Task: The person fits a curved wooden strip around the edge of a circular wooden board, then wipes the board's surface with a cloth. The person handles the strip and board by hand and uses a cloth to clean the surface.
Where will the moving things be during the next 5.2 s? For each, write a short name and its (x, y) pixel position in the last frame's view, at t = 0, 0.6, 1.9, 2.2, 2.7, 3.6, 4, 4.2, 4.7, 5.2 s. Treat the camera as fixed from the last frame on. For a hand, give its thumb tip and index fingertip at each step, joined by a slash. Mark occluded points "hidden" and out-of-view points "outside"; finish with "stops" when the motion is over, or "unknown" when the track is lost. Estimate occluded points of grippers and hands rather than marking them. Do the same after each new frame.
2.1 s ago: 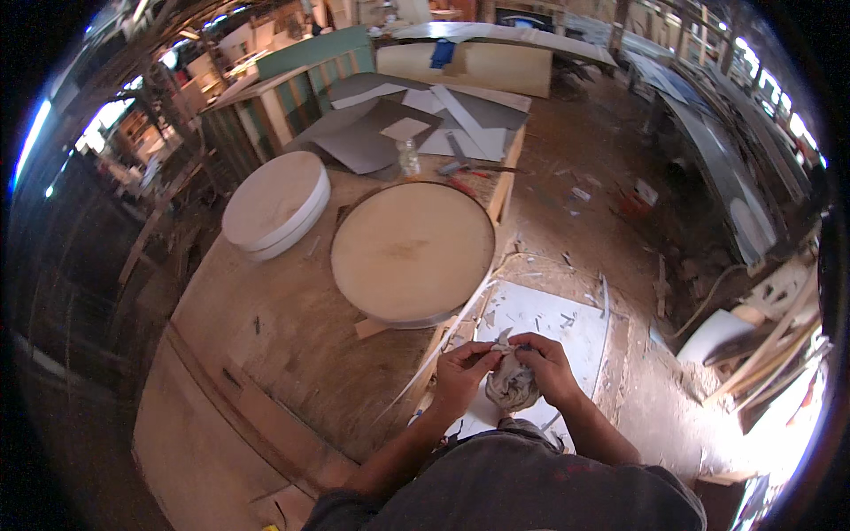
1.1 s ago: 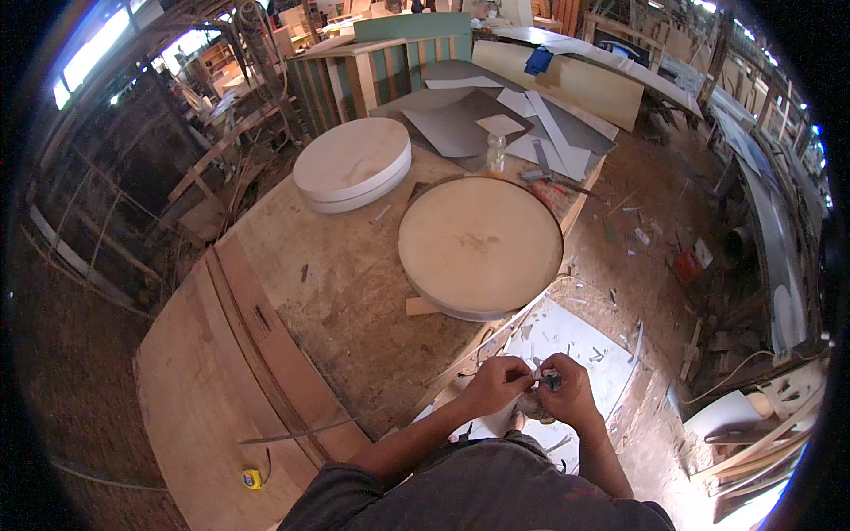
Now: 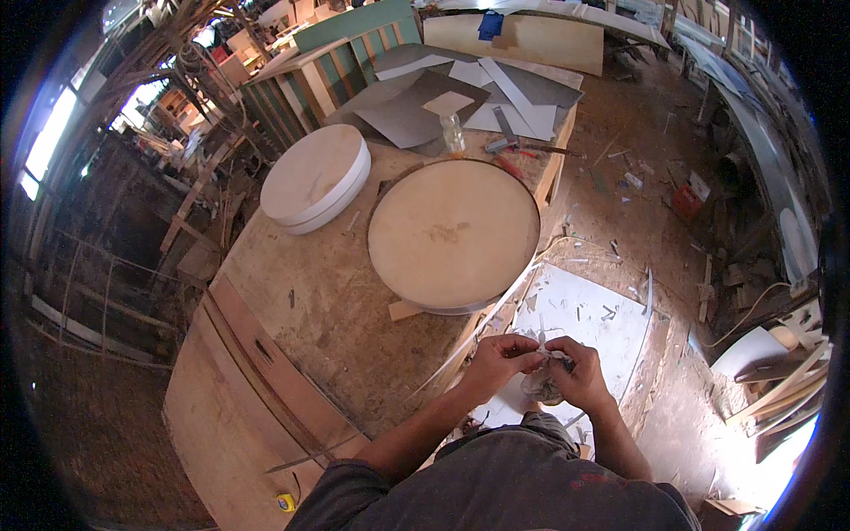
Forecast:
crumpled off-white cloth: (542, 380) (547, 376) (548, 385) (550, 384) (556, 394) (549, 384) (545, 390) (548, 379) (536, 382) (548, 389)
right hand: (552, 362)/(550, 349) (555, 341)/(550, 343) (550, 366)/(556, 356) (553, 360)/(555, 354) (556, 365)/(552, 365) (548, 368)/(551, 362) (541, 368)/(549, 355) stops

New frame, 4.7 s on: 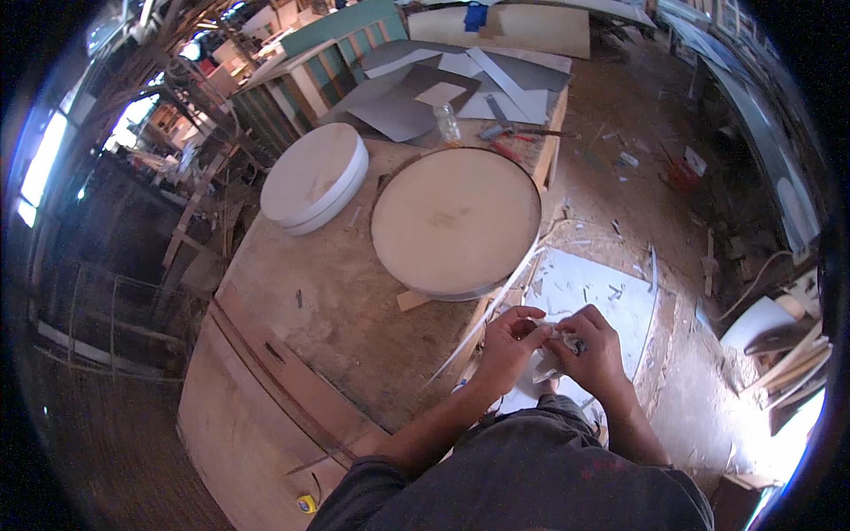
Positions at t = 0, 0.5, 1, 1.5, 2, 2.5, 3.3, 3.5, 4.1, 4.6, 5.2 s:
crumpled off-white cloth: (550, 358) (563, 364) (573, 357) (570, 362) (561, 352) (579, 341) (578, 359) (593, 329) (570, 223) (558, 206) (557, 252)
long thin curved edging strip: (509, 284) (509, 284) (509, 284) (509, 284) (509, 284) (509, 284) (509, 284) (509, 284) (509, 284) (530, 290) (523, 288)
left hand: (547, 330)/(544, 317) (548, 332)/(542, 318) (535, 316)/(538, 305) (559, 338)/(558, 334) (541, 323)/(546, 329) (537, 332)/(544, 335) (524, 305)/(516, 288) (452, 244)/(437, 230) (454, 242)/(440, 218) stops
right hand: (553, 341)/(564, 331) (554, 343)/(563, 333) (581, 321)/(581, 321) (573, 335)/(573, 328) (573, 323)/(575, 318) (613, 300)/(611, 294) (579, 347)/(578, 335) (596, 334)/(596, 320) (575, 212)/(570, 212) (547, 205)/(544, 188) (556, 231)/(549, 231)

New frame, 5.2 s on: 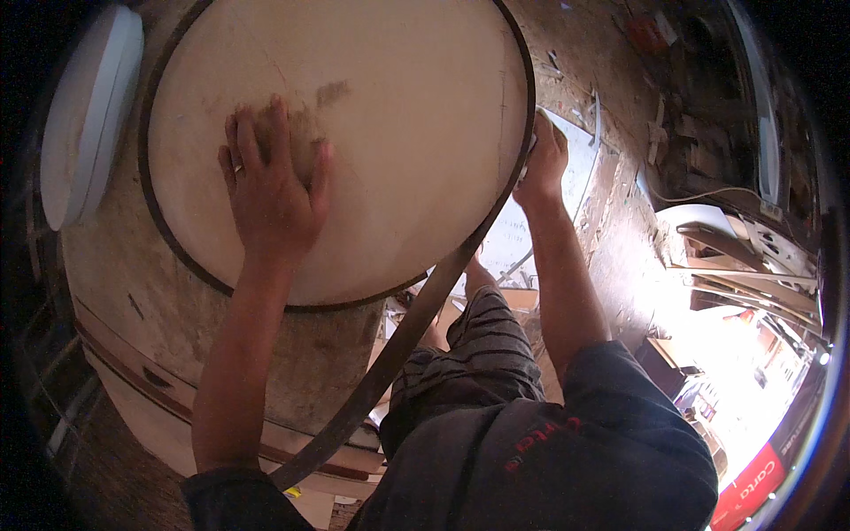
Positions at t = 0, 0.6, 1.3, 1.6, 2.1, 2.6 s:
crumpled off-white cloth: (529, 153) (486, 219) (486, 135) (484, 170) (433, 246) hidden
long thin curved edging strip: (474, 242) (439, 257) (420, 241) (422, 241) (402, 252) (447, 260)
left hand: (324, 148)/(278, 101) (327, 142)/(278, 95) (295, 158)/(259, 110) (304, 149)/(264, 103) (314, 145)/(268, 98) (325, 147)/(275, 100)
right hand: (531, 113)/(515, 108) (498, 196)/(478, 209) (497, 122)/(473, 137) (489, 163)/(468, 171) (458, 218)/(441, 226) (510, 164)/(488, 165)

